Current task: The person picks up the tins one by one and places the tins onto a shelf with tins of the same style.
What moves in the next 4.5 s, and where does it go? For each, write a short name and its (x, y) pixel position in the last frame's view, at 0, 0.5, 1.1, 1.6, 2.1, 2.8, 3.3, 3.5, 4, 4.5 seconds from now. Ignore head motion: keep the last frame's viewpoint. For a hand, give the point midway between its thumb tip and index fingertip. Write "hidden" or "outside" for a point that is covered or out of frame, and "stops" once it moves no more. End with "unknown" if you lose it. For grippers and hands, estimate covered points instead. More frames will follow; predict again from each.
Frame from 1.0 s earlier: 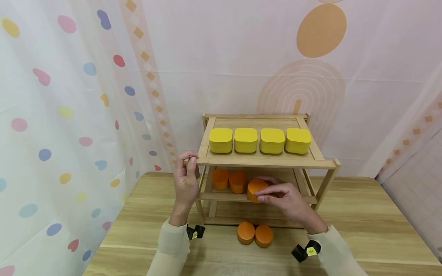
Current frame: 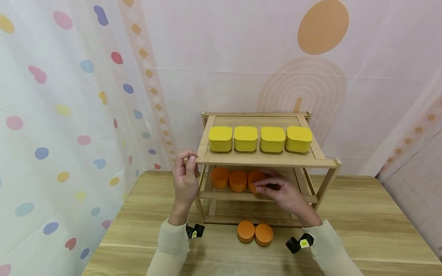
right hand: (246, 187) (245, 187) (246, 187) (245, 186) (245, 186) (255, 186) (265, 202) (265, 209) (264, 222) (261, 227)

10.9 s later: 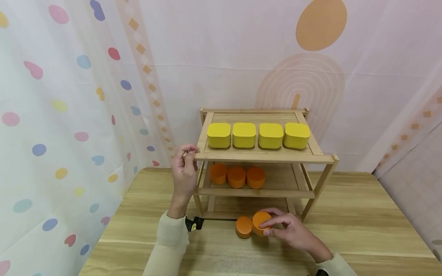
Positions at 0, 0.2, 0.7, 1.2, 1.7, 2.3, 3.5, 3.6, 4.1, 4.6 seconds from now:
round orange tin: (262, 224) (263, 221) (271, 212) (274, 205) (277, 196) (277, 185) (275, 179) stops
right hand: (252, 228) (254, 226) (262, 218) (265, 212) (269, 204) (267, 190) (264, 183) stops

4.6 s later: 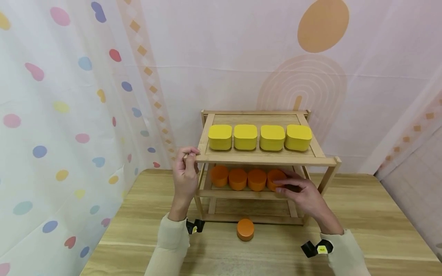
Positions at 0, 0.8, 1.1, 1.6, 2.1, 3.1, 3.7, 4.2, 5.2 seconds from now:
right hand: (265, 186) (274, 189) (272, 197) (259, 222) (248, 229) (234, 234) stops

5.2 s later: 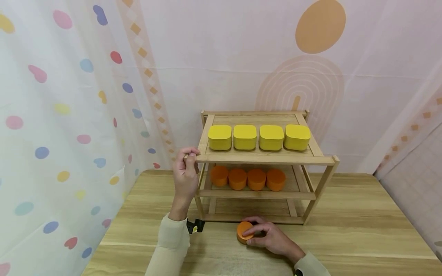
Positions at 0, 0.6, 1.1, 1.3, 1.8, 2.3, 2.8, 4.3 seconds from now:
round orange tin: (245, 232) (245, 232) (245, 233) (243, 235) (245, 233) (250, 228) (257, 223) (295, 199)
right hand: (235, 237) (236, 235) (235, 235) (234, 237) (236, 236) (241, 234) (249, 230) (286, 203)

